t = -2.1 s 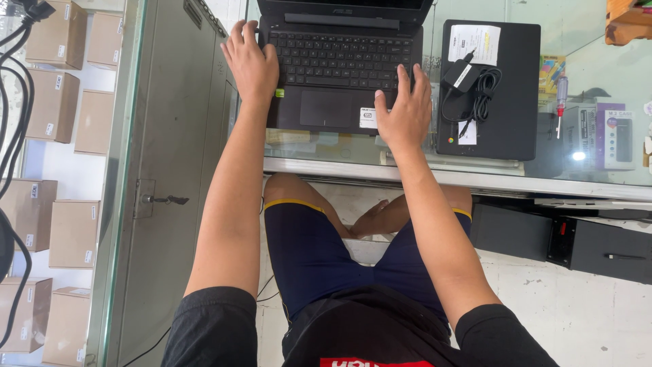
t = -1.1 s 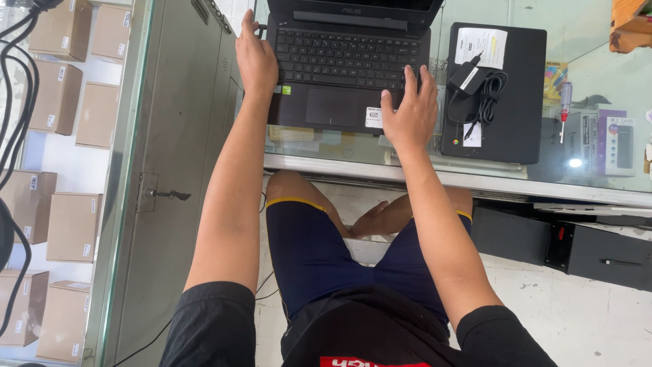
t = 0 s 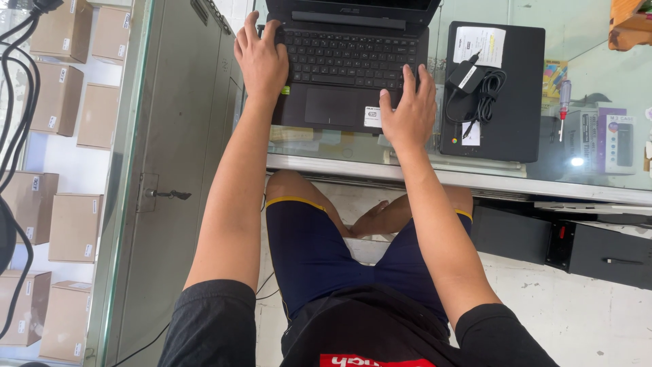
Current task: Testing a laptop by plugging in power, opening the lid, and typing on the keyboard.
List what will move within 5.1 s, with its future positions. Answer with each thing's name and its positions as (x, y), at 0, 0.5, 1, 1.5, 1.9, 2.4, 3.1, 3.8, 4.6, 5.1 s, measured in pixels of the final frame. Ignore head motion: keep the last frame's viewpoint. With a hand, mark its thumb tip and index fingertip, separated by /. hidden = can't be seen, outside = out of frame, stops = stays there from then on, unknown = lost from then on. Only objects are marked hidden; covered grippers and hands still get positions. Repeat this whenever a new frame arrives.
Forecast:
left hand: (274, 47)/(279, 27) (278, 46)/(282, 25) (254, 50)/(262, 31) (264, 48)/(268, 27) (320, 72)/(290, 44) (330, 169)/(316, 142) (319, 179)/(313, 164) (319, 179)/(314, 165) (301, 128)/(296, 111) (284, 55)/(279, 28)
right hand: (386, 91)/(405, 67) (385, 91)/(405, 67) (385, 89)/(406, 65) (387, 88)/(407, 65) (404, 88)/(409, 68) (437, 154)/(443, 137) (431, 187)/(456, 176) stops

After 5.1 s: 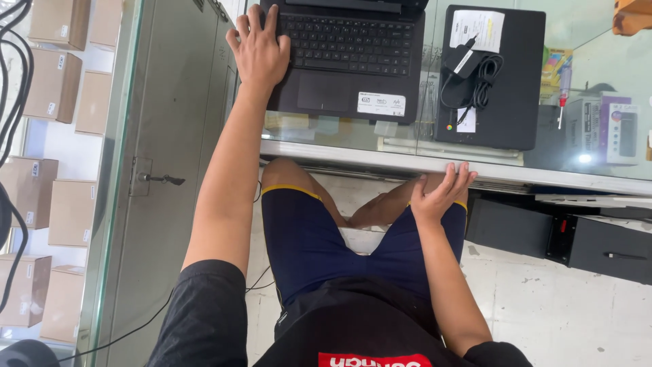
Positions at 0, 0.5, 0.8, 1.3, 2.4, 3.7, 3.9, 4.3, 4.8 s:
left hand: (278, 38)/(273, 9) (302, 45)/(273, 12) (321, 61)/(287, 31) (407, 112)/(389, 74) (375, 180)/(386, 163) stops

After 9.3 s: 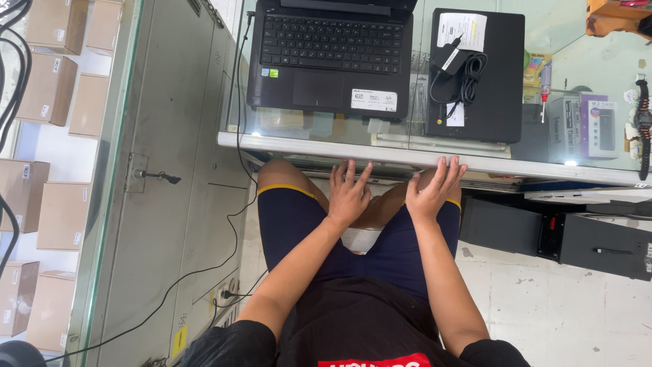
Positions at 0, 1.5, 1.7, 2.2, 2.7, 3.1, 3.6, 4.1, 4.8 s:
left hand: (364, 183)/(373, 163) (364, 184)/(372, 163) (366, 186)/(371, 166) (326, 85)/(312, 87) (330, 91)/(315, 89) (328, 91)/(315, 85) stops
right hand: (421, 171)/(444, 156) (420, 172)/(444, 155) (420, 172)/(444, 156) (423, 173)/(443, 158) (386, 143)/(400, 120) (363, 80)/(381, 46) (357, 80)/(376, 48) stops

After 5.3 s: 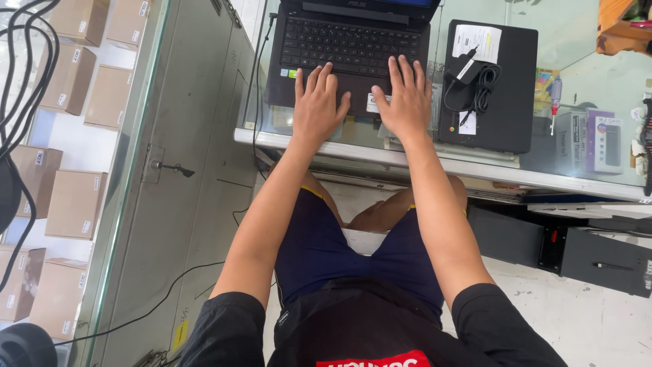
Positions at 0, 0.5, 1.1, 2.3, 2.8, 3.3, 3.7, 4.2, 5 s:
left hand: (347, 94)/(335, 85) (294, 82)/(287, 79) (292, 81)/(285, 80) (290, 80)/(283, 79) (291, 81)/(284, 79) (291, 81)/(284, 79) (291, 81)/(284, 79) (294, 80)/(286, 75) (312, 58)/(298, 45)
right hand: (375, 87)/(392, 58) (413, 116)/(419, 100) (455, 181)/(460, 173) (417, 174)/(439, 159) stops

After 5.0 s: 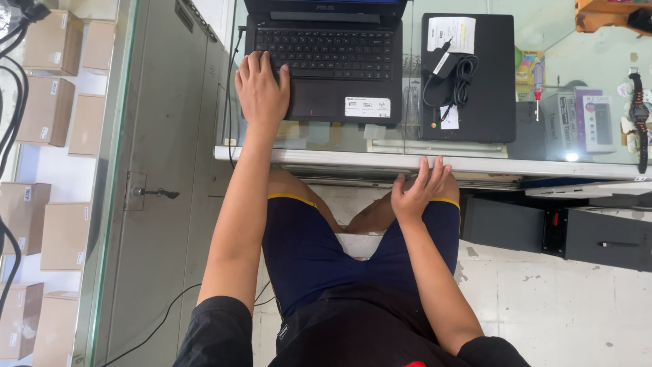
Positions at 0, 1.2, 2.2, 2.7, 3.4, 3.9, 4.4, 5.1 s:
black power adapter with bundled cable: (450, 73) (450, 73) (450, 73) (445, 73) (599, 121) stops
black Zyrex laptop: (469, 77) (469, 77) (469, 77) (469, 77) (469, 77) (464, 79) (466, 96) (479, 108)
left hand: (284, 67)/(268, 55) (387, 80)/(376, 62) (399, 121)/(387, 80) (404, 141)/(387, 108) (438, 147)/(429, 117) (439, 127)/(423, 101) (458, 141)/(442, 127) (507, 175)/(477, 157)
right hand: (406, 174)/(423, 158) (405, 174)/(424, 159) (411, 171)/(429, 157) (420, 74)/(444, 49) (573, 114)/(608, 99) (490, 71)/(507, 60) (496, 60)/(505, 61) (469, 54)/(480, 59)

